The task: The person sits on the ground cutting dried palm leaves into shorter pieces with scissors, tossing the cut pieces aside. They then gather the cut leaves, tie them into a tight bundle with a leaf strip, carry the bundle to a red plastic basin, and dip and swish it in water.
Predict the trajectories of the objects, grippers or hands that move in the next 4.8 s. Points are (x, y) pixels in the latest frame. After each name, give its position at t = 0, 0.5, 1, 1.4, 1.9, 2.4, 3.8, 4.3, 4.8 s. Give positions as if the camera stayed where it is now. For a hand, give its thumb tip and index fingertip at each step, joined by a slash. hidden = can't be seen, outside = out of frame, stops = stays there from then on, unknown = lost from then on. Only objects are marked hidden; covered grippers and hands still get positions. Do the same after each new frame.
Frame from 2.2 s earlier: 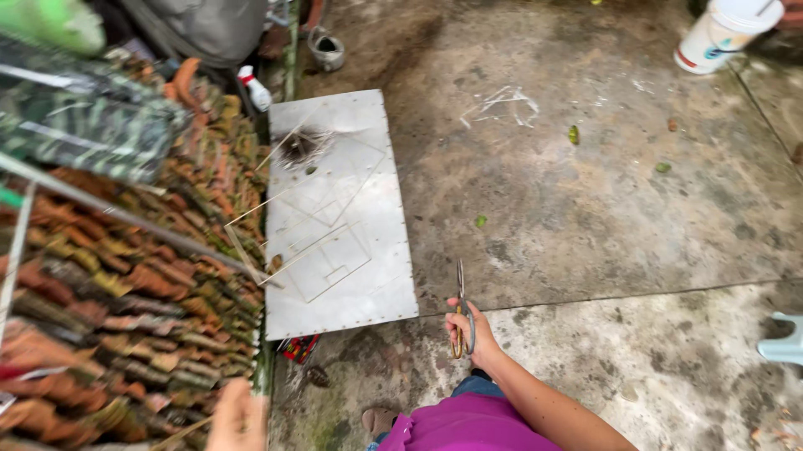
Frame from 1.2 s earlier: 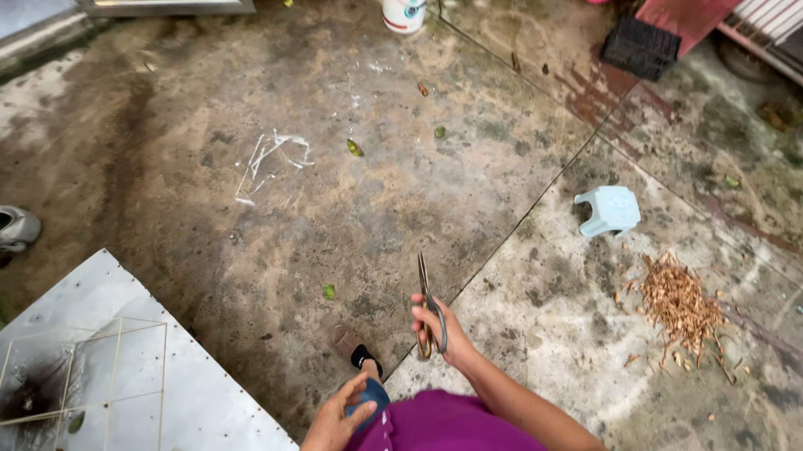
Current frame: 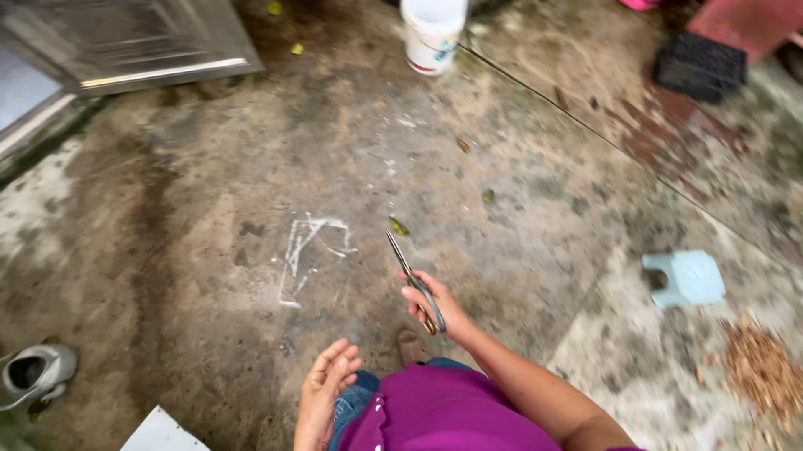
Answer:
metal scissors: (417, 284) (285, 216) (197, 130) (125, 46) (10, 63) outside outside outside outside
left hand: (342, 359)/(344, 342) (222, 273)/(231, 265) (149, 161)/(163, 160) (84, 113)/(97, 114) outside outside outside outside outside
right hand: (406, 291)/(402, 278) (277, 222)/(275, 217) (193, 134)/(192, 132) (121, 50)/(119, 52) (6, 67)/(9, 71) outside outside outside outside

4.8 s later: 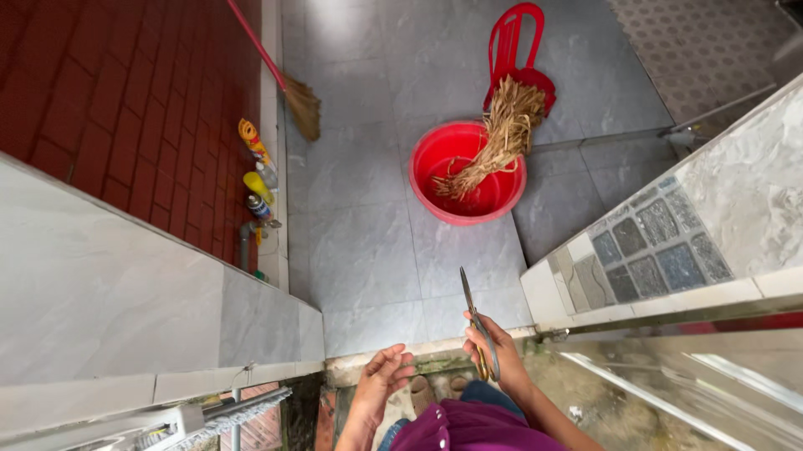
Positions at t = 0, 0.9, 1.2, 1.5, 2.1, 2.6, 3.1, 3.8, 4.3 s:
metal scissors: (477, 324) (442, 208) (478, 180) (476, 174) (445, 131) (440, 84) (464, 57) (438, 116) (391, 171)
left hand: (396, 353)/(402, 345) (354, 248)/(360, 250) (364, 188)/(367, 192) (389, 179)/(395, 185) (365, 152)/(372, 158) (350, 73)/(358, 82) (402, 42)/(409, 54) (419, 68)/(420, 77) (460, 149)/(459, 155)
right hand: (469, 329)/(465, 313) (432, 207)/(432, 205) (469, 178)/(469, 177) (469, 171)/(468, 173) (437, 125)/(437, 131) (431, 76)/(436, 85) (457, 48)/(460, 62) (429, 112)/(440, 121) (385, 166)/(397, 177)

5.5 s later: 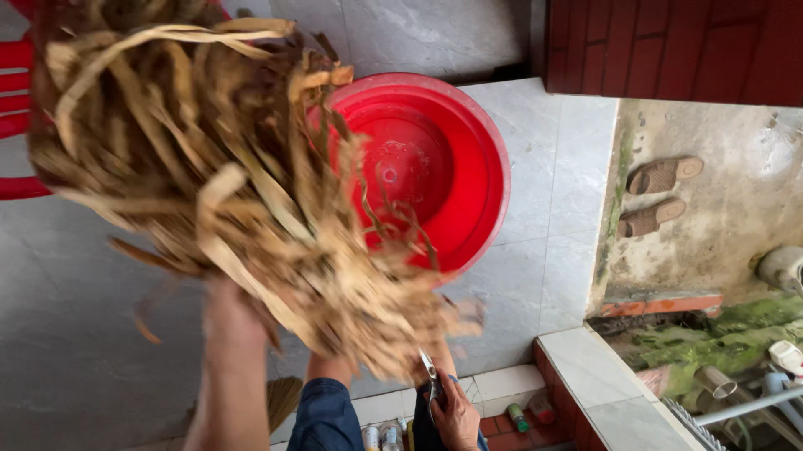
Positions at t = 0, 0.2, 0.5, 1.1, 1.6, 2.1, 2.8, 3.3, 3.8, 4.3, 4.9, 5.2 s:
metal scissors: (434, 380) (432, 384) (427, 376) (428, 365) (463, 385) (437, 373) (473, 189) outside outside outside hidden hidden
tied bundle of dried palm leaves: (251, 194) (342, 180) (384, 158) (365, 164) stops
bright red plastic chair with round seat: (25, 88) (25, 88) (25, 88) (56, 60) (108, 204) (143, 197) stops
left hand: (256, 274)/(263, 248) (390, 308)/(403, 292) (448, 288)/(426, 268) (2, 153)/outside (35, 325)/(24, 323) outside (80, 366)/(87, 342) (20, 257)/(27, 241) outside outside outside unknown
right hand: (428, 396)/(438, 373) (426, 396)/(438, 375) (427, 401)/(436, 371) (418, 380)/(431, 350) (436, 387)/(460, 353) (410, 380)/(437, 342) (435, 209)/(463, 183) outside outside outside unknown

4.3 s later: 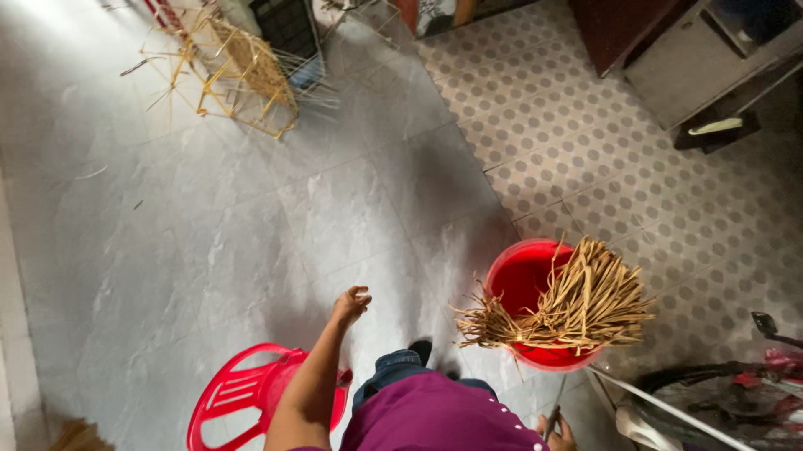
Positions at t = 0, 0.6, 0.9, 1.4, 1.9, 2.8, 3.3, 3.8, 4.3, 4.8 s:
metal scissors: (553, 415) (577, 390) (628, 322) (686, 298) (728, 272) (661, 131) (570, 120) (496, 90) (429, 80) (321, 89)
left hand: (375, 292)/(371, 282) (392, 310)/(390, 307) (486, 234)/(484, 230) (645, 211)/(642, 214) (666, 146)/(662, 152) (663, 130)/(648, 135) (563, 112)/(570, 124) (492, 86)/(491, 90) (432, 83)/(428, 89) (329, 92)/(325, 96)
right hand: (539, 407)/(553, 402) (565, 379)/(574, 381) (617, 310)/(626, 309) (682, 291)/(691, 290) (732, 265)/(729, 262) (668, 139)/(652, 128) (593, 117)/(567, 99) (520, 81)/(495, 67) (453, 65)/(425, 57) (341, 73)/(312, 62)

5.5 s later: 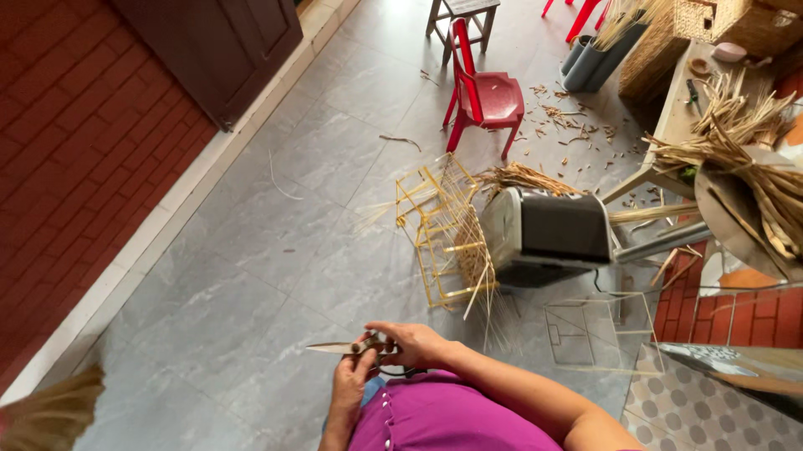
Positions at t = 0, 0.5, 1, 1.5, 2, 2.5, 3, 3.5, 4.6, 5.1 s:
metal scissors: (361, 348) (299, 232) (363, 158) (380, 104) (340, 59) (324, 80) (327, 77) (334, 76) (399, 84) (367, 65)
left hand: (369, 354)/(368, 337) (302, 242)/(309, 225) (320, 189)/(329, 183) (315, 121)/(323, 124) (314, 66)/(327, 76) (329, 93)/(341, 100) (334, 93)/(343, 99) (339, 81)/(349, 89) (340, 55)/(356, 52) (340, 78)/(352, 79)
right hand: (382, 364)/(368, 326) (314, 243)/(311, 215) (350, 170)/(366, 161) (367, 104)/(381, 105) (323, 61)/(347, 56) (311, 75)/(335, 65) (315, 65)/(336, 53) (324, 77)/(344, 70) (387, 77)/(406, 81) (348, 63)/(370, 67)

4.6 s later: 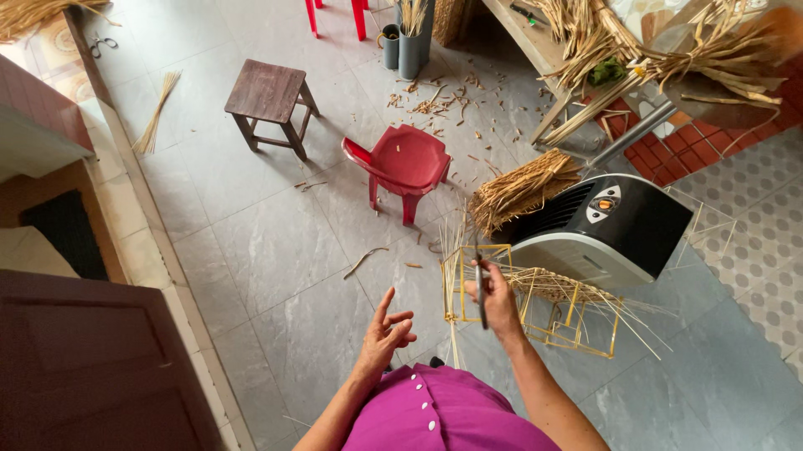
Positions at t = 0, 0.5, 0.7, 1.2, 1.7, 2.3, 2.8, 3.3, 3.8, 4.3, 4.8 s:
metal scissors: (479, 278) (442, 300) (438, 306) (426, 309) (432, 287) (453, 222) (479, 218) (469, 190) (473, 159) (535, 132) (597, 98)
dark red plastic chair with square seat: (401, 163) (401, 163) (401, 163) (401, 163) (401, 163) (401, 163) (392, 180) (361, 182) (354, 186) stops
left hand: (406, 323)/(388, 291) (402, 328)/(390, 308) (398, 329)/(390, 310) (380, 331)/(382, 319) (378, 310)/(384, 303) (381, 220)/(380, 219) (378, 177)/(375, 187) (322, 157)/(318, 156) (338, 135)/(324, 116) (402, 109)/(400, 110) (474, 57)/(475, 64)
right hand: (465, 286)/(471, 265) (432, 323)/(438, 296) (424, 322)/(432, 298) (413, 324)/(422, 303) (419, 295)/(425, 282) (443, 228)/(447, 222) (470, 215)/(476, 216) (459, 186)/(467, 187) (465, 155)/(471, 156) (531, 124)/(528, 131) (587, 97)/(598, 99)

